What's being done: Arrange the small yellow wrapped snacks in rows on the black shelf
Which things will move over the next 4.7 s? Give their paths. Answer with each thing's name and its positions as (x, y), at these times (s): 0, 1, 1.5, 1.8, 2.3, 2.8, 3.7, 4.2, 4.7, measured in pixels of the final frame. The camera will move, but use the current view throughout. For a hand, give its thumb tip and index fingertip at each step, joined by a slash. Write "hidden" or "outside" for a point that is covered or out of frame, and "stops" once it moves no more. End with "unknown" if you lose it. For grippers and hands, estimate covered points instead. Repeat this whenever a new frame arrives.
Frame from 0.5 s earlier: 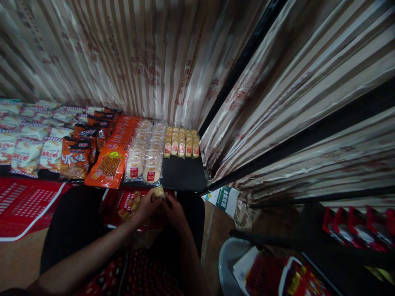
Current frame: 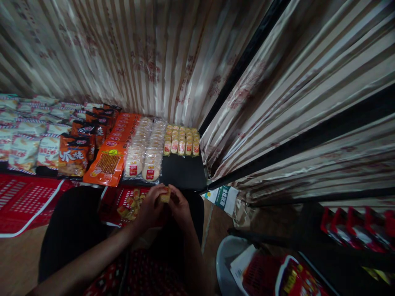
small yellow wrapped snack: (165, 197) (172, 194) (173, 184) (172, 180) (173, 176) (175, 166) (175, 152) stops
left hand: (163, 198)/(167, 192) (164, 198)/(173, 190) (171, 188)/(171, 185) (170, 183)/(169, 182) (171, 177)/(169, 175) (174, 172)/(174, 165) (178, 157)/(178, 155) stops
right hand: (167, 198)/(169, 186) (179, 189)/(181, 181) (181, 186)/(185, 181) (176, 186)/(180, 180) (174, 183)/(176, 179) (177, 172)/(179, 167) (178, 158)/(178, 153) stops

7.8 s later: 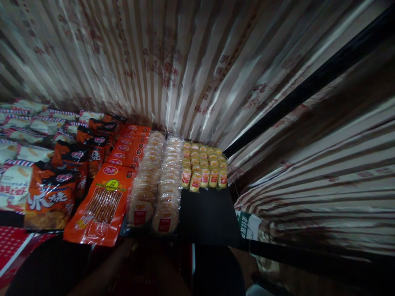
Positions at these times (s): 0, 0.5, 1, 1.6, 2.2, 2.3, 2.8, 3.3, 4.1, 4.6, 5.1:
small yellow wrapped snack: hidden hidden hidden (182, 270) (198, 274) (196, 272) (202, 272) (202, 253) (207, 226) (207, 213) (208, 199)

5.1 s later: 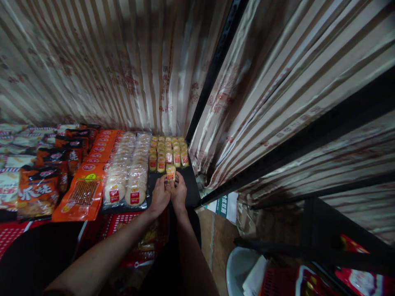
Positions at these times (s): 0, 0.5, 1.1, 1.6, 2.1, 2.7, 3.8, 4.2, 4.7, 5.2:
small yellow wrapped snack: (171, 173) (171, 166) (170, 164) (175, 164) (184, 162) stops
left hand: (167, 184)/(169, 176) (169, 175)/(170, 169) (171, 174)/(172, 171) (175, 173)/(176, 171) (184, 172)/(187, 170) (185, 173)/(188, 169) (189, 173)/(193, 168) (191, 170)/(196, 166) (188, 171)/(192, 166) (188, 173)/(194, 167)
right hand: (172, 180)/(175, 172) (172, 172)/(174, 166) (173, 173)/(174, 165) (177, 172)/(178, 166) (186, 171)/(187, 165) (187, 170)/(189, 164) (185, 173)/(191, 162) stops

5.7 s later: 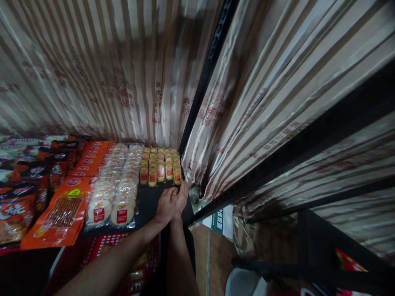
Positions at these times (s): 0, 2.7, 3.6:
left hand: (173, 194)/(178, 190) (117, 262)/(122, 248) (119, 264)/(125, 252)
right hand: (177, 191)/(181, 180) (123, 253)/(121, 244) (129, 248)/(125, 261)

